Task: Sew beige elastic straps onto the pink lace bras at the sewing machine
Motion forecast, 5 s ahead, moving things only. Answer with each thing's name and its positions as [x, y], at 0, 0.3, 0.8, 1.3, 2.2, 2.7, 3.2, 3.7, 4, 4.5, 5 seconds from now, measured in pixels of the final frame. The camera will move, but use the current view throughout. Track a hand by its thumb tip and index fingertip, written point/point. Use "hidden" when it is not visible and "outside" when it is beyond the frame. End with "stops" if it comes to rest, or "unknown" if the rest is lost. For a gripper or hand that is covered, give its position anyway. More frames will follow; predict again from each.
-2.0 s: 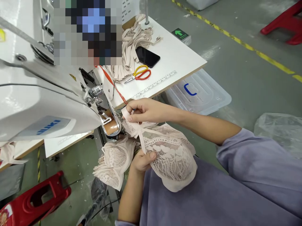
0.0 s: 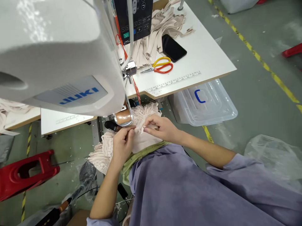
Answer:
pink lace bra: [144, 138] [145, 143] [146, 144] [144, 146] [140, 145] [139, 143] [139, 143] [138, 141] [137, 133] [134, 130] [131, 131]
beige elastic strap: [143, 129] [141, 133] [143, 133] [139, 142] [132, 137] [133, 131] [138, 129] [135, 130] [126, 117] [124, 114] [130, 118]
left hand: [132, 131]/[134, 128] [138, 136]/[140, 133] [139, 136]/[140, 143] [133, 141]/[135, 141] [129, 133]/[131, 133] [127, 136]/[130, 136] [130, 137]/[132, 136] [130, 133]/[130, 138] [120, 127]/[122, 126] [115, 129]/[121, 120] [114, 126]/[121, 119]
right hand: [144, 129]/[145, 127] [141, 135]/[142, 132] [142, 135]/[142, 136] [142, 147]/[142, 149] [134, 139]/[133, 143] [134, 129]/[133, 130] [135, 133]/[137, 137] [134, 133]/[133, 135] [127, 120]/[132, 123] [124, 116]/[123, 116] [129, 120]/[126, 108]

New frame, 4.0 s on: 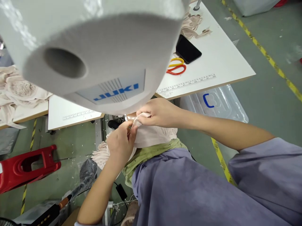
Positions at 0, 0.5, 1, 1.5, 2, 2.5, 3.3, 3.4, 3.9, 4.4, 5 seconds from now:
pink lace bra: [152, 135] [148, 131] [145, 132] [151, 125] [153, 124] [149, 124] [145, 137] [150, 148] [131, 146] [140, 146] [147, 140]
beige elastic strap: [141, 117] [139, 114] [144, 119] hidden hidden hidden [144, 117] [142, 131] hidden hidden hidden
left hand: [134, 128]/[135, 126] [127, 128]/[134, 119] [126, 126]/[134, 119] [129, 124]/[133, 116] [129, 127]/[134, 118] [126, 125]/[132, 117] [136, 136]/[139, 137] [134, 142]/[139, 144] [118, 139]/[118, 139] [128, 137]/[131, 137] [134, 131]/[135, 138]
right hand: [143, 120]/[147, 124] [139, 116]/[138, 116] [143, 120]/[141, 108] [143, 108]/[134, 105] [141, 106]/[131, 104] [141, 107]/[131, 103] [150, 135]/[151, 136] [148, 150]/[151, 149] [126, 134]/[128, 133] [134, 138]/[131, 133] [145, 127]/[141, 127]

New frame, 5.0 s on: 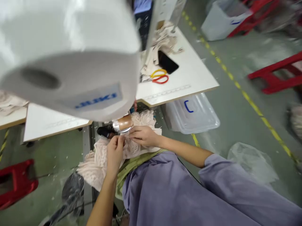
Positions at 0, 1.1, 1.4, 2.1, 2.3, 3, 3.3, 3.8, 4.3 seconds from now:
pink lace bra: [136, 146] [131, 151] [131, 151] [130, 149] [129, 147] [135, 147] [144, 151] [141, 129] [139, 125]
red and yellow scissors: [157, 77] [139, 142] [143, 144] [140, 145] [146, 143] [162, 79] stops
left hand: [123, 136]/[124, 144] [121, 141]/[126, 140] [118, 140]/[123, 143] [120, 136]/[123, 142] [116, 136]/[119, 139] [128, 141]/[126, 146] [135, 135]/[134, 149] [126, 129]/[127, 124] [124, 126]/[124, 121]
right hand: [134, 132]/[130, 133] [142, 146]/[136, 137] [146, 146]/[141, 139] [142, 147]/[137, 139] [148, 145]/[143, 138] [144, 150]/[137, 137] [141, 130]/[138, 135] [130, 110]/[132, 110] [124, 106]/[125, 105]

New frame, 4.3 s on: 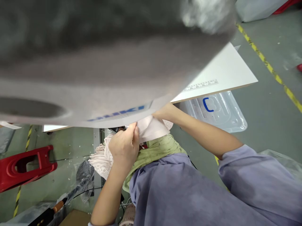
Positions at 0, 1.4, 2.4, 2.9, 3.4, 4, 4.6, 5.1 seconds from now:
pink lace bra: [152, 129] [146, 133] [156, 140] [157, 149] [136, 149] [180, 159] [179, 158] [172, 155]
beige elastic strap: hidden hidden [172, 144] [165, 154] hidden hidden hidden hidden
left hand: [135, 129]/[135, 123] [131, 134]/[134, 130] [148, 155]/[142, 141] [149, 156]/[150, 158] [120, 140]/[117, 145] [178, 155]/[170, 159] [176, 147]/[169, 157] [164, 141]/[157, 152]
right hand: [136, 106]/[137, 105] [136, 114]/[142, 113] [154, 163]/[157, 161] [161, 160]/[159, 162] [187, 141]/[193, 142] [156, 58]/[150, 55] [162, 36]/[161, 36] [161, 31]/[155, 38]

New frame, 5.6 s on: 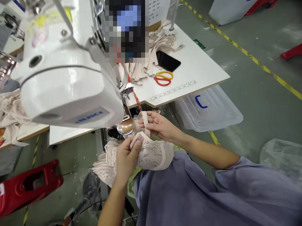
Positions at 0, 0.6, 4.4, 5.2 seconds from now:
pink lace bra: [153, 154] [149, 160] [137, 140] [140, 133]
beige elastic strap: [146, 122] [145, 135] hidden hidden
left hand: [139, 141]/[140, 139] [143, 148]/[138, 158] [123, 132]/[126, 127] [126, 134]/[129, 130]
right hand: [145, 126]/[142, 115] [143, 131]/[142, 134] unknown

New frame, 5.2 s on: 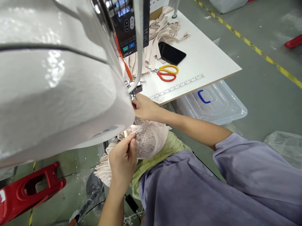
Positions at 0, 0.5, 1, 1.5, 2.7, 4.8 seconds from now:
pink lace bra: [149, 138] [145, 137] [149, 136] [150, 134] [142, 134] [161, 165]
left hand: [132, 141]/[135, 135] [129, 143]/[123, 133] [142, 140]/[134, 127] [141, 138]/[135, 125] [136, 136]/[119, 130] unknown
right hand: [127, 111]/[126, 109] [129, 111]/[129, 109] [128, 111]/[127, 111] [129, 110]/[127, 108] [142, 131]/[144, 122] [153, 165]/[147, 160]

